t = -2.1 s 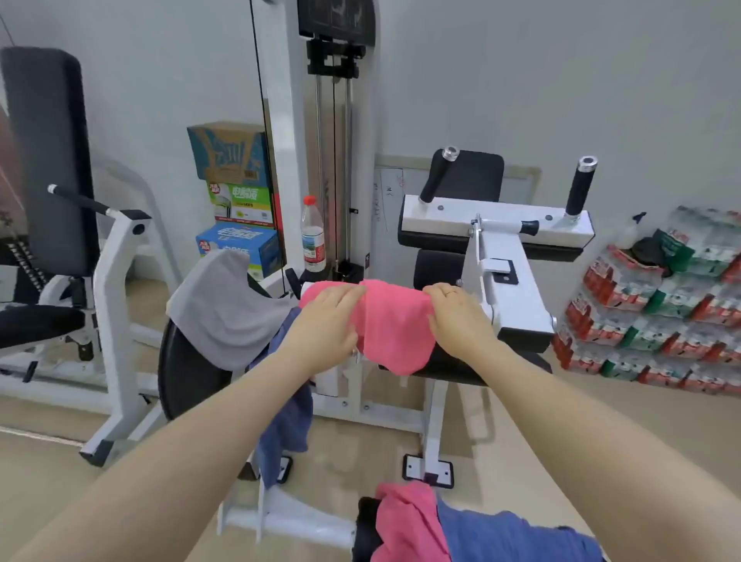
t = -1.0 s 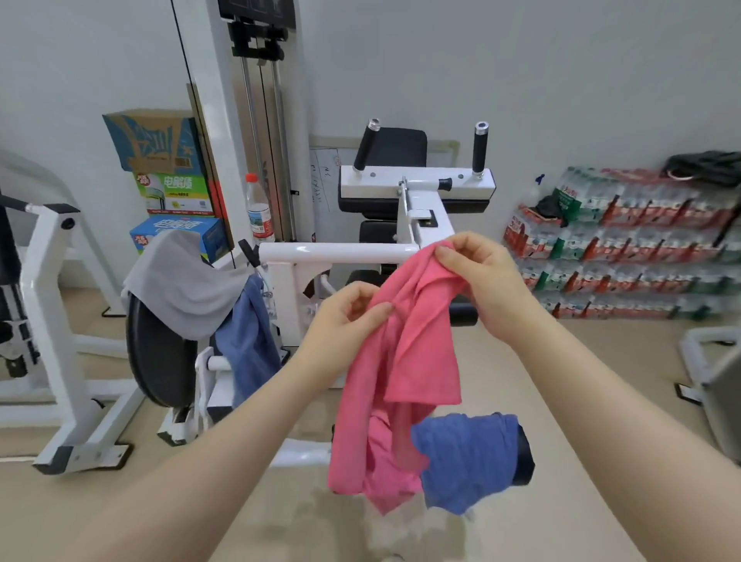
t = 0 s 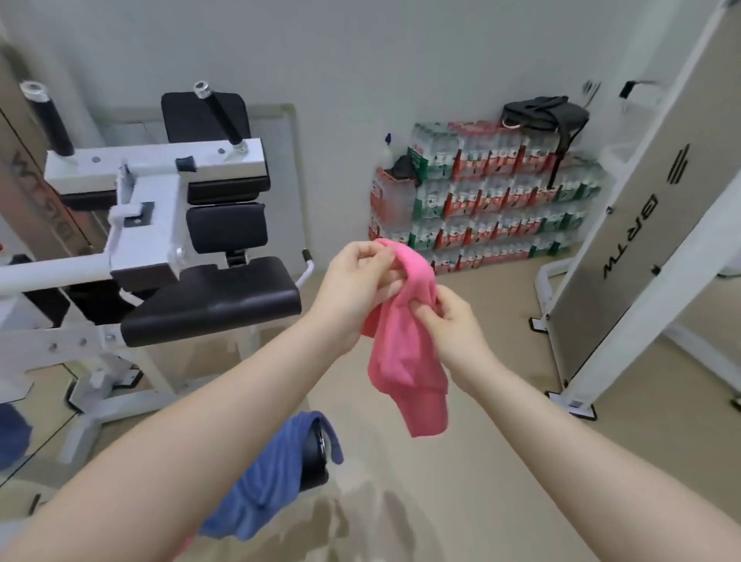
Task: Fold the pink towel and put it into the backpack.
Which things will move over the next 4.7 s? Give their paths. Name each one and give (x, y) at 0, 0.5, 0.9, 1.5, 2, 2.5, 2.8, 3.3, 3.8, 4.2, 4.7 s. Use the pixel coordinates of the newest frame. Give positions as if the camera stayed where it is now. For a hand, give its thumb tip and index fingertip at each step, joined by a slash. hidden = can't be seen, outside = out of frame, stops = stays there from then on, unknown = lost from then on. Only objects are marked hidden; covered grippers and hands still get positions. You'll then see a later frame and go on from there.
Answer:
pink towel: (405, 342) (485, 331) (478, 232) (473, 172) (489, 136) (474, 134) (470, 121) (456, 130) (461, 120) (465, 119) (480, 125)
left hand: (393, 250)/(394, 256) (503, 275)/(489, 272) (485, 184)/(488, 195) (468, 143)/(467, 141) (475, 125)/(478, 125) (460, 116)/(456, 116) (444, 103)/(442, 105) (419, 108)/(418, 107) (495, 110)/(487, 114) (491, 116)/(489, 116) (521, 122)/(517, 122)
right hand: (411, 302)/(405, 298) (478, 261)/(474, 262) (484, 197)/(482, 191) (486, 142)/(481, 140) (491, 108)/(487, 112) (503, 123)/(500, 127) (507, 108)/(504, 109) (482, 106)/(483, 109) (479, 102)/(478, 101) (484, 102)/(486, 99) (493, 110)/(490, 112)

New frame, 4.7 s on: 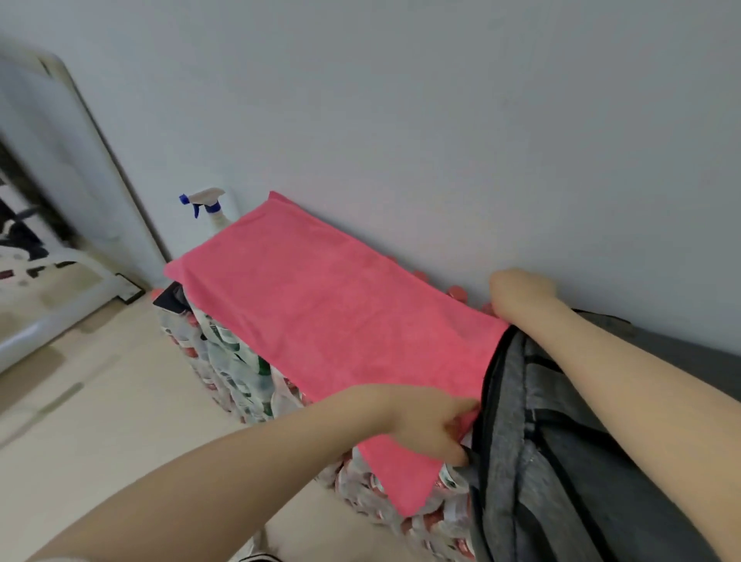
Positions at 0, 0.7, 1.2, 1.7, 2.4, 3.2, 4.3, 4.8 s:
pink towel: (342, 324) (312, 315) (268, 280) (266, 259) (250, 252) (234, 274) (309, 333) (303, 321)
left hand: (464, 454)/(486, 419) (197, 233)/(207, 241) (197, 240)/(192, 242) (168, 186)/(162, 190) (143, 190)/(137, 190) (155, 199)/(165, 196) (325, 268)/(342, 261) (301, 242)/(287, 239)
right hand: (495, 293)/(496, 287) (262, 194)/(260, 199) (228, 216)/(205, 227) (270, 171)/(271, 175) (249, 181)/(247, 174) (294, 168)/(288, 165) (390, 311)/(395, 325) (391, 297)/(391, 298)

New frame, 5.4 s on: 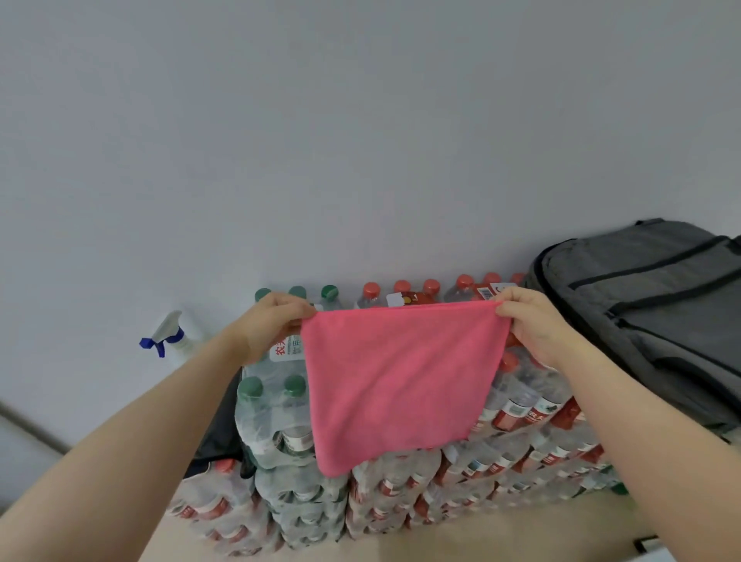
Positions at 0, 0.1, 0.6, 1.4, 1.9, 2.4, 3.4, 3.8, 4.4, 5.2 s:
pink towel: (399, 380) (405, 383) (420, 443) (364, 354) (355, 355) (361, 354) (366, 361) (365, 369) (391, 390) (393, 342)
left hand: (319, 313)/(315, 333) (320, 322)/(319, 339) (307, 394)/(304, 396) (269, 261)/(272, 259) (295, 287)/(305, 277) (318, 330)/(295, 302) (282, 413)/(281, 438) (265, 413)/(272, 428) (278, 444)/(296, 437) (296, 350)/(302, 337)
right hand: (495, 313)/(496, 311) (503, 321)/(507, 320) (530, 371)/(524, 355) (428, 272)/(428, 273) (386, 280)/(386, 265) (412, 322)/(421, 297) (446, 394)/(451, 410) (444, 406)/(449, 418) (494, 404)/(500, 407) (474, 309)/(479, 325)

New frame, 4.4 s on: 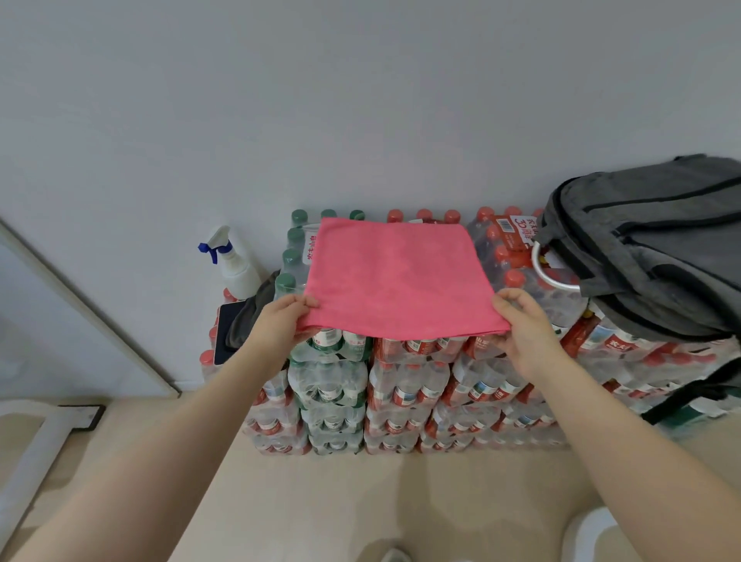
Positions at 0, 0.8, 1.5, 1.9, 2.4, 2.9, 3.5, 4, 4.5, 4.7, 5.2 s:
pink towel: (399, 278) (407, 243) (401, 242) (395, 239) (389, 236) (414, 233) (437, 227) (416, 239) (405, 232) (415, 225) (448, 224)
left hand: (306, 314)/(320, 306) (324, 250)/(330, 240) (329, 221)/(321, 227) (327, 215)/(327, 212) (374, 234)/(369, 212) (418, 247)/(420, 211) (473, 245)/(464, 217) (404, 225)/(387, 229) (398, 209)/(400, 213) (421, 196)/(414, 191) (459, 228)/(463, 220)
right hand: (490, 298)/(494, 298) (484, 224)/(487, 237) (464, 220)/(463, 229) (456, 216)/(470, 211) (421, 236)/(438, 215) (462, 234)/(470, 239) (464, 210)/(465, 214) (432, 211)/(437, 233) (426, 232)/(433, 228) (423, 229)/(428, 223) (452, 215)/(480, 207)

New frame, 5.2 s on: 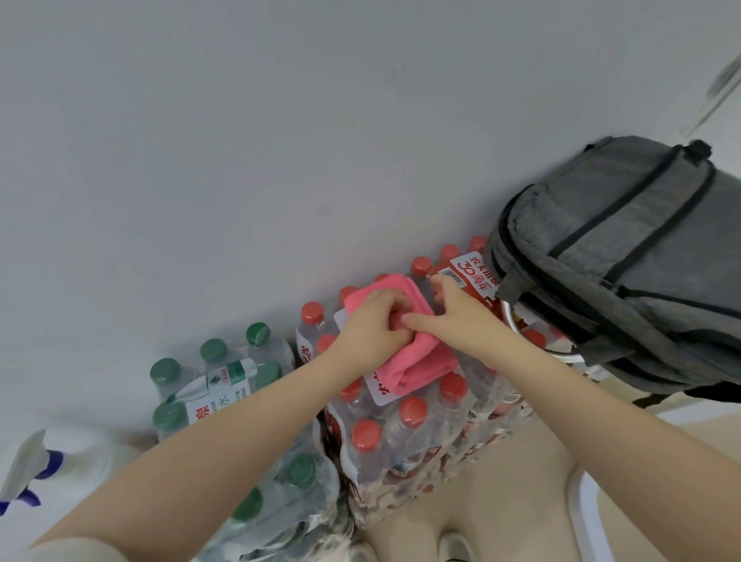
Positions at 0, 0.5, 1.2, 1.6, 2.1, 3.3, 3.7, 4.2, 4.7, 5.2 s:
pink towel: (405, 342) (400, 336) (389, 331) (472, 330) (407, 361) hidden (480, 318) (480, 318) (433, 364) (635, 204)
gray backpack: (625, 261) (625, 261) (625, 261) (625, 261) (625, 261) (706, 250) (708, 249) (707, 248) (681, 259) (688, 257)
left hand: (411, 323)/(410, 304) (402, 376)/(392, 282) (388, 366)/(391, 284) (475, 319)/(484, 250) (416, 315)/(405, 284) (687, 215)/(667, 185) (623, 250)/(616, 212) (482, 244)/(509, 212) (432, 328)/(397, 315) (589, 184)/(577, 180)
right hand: (399, 313)/(423, 276) (423, 334)/(418, 301) (410, 362)/(401, 313) (489, 275)/(486, 249) (480, 301)/(480, 290) (732, 223)/outside (699, 231)/(698, 190) (587, 235)/(592, 196) (552, 237)/(560, 207) (618, 215)/(615, 203)

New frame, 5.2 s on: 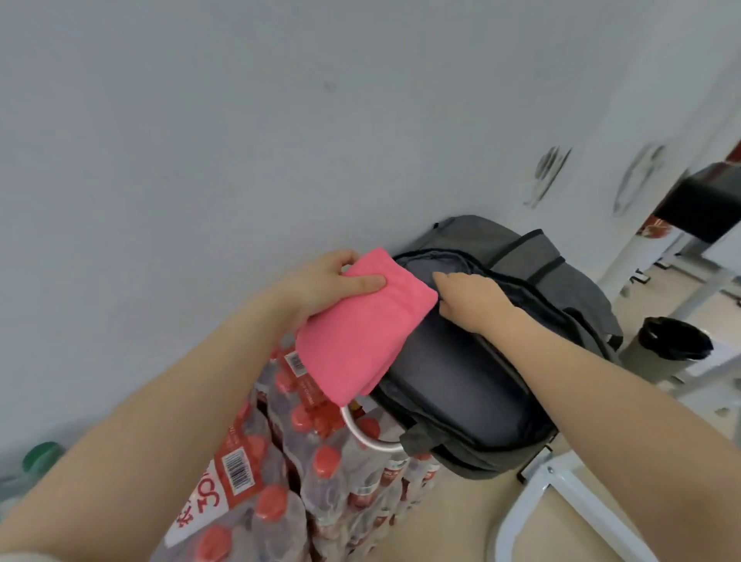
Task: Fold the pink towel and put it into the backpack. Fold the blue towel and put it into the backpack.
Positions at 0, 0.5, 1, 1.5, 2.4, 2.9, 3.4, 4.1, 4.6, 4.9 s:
pink towel: (365, 324) (442, 313) (454, 299) (420, 301) (427, 340) hidden hidden hidden hidden hidden
gray backpack: (486, 342) (480, 342) (473, 341) (482, 339) (476, 362) hidden hidden hidden hidden hidden
left hand: (385, 279)/(379, 273) (445, 294)/(429, 274) (447, 330)/(451, 297) (411, 331)/(400, 320) (153, 544)/(161, 508) unknown
right hand: (445, 295)/(445, 282) (472, 260)/(461, 241) (466, 259)/(456, 238) (429, 299)/(435, 275) (240, 488)/(234, 461) unknown

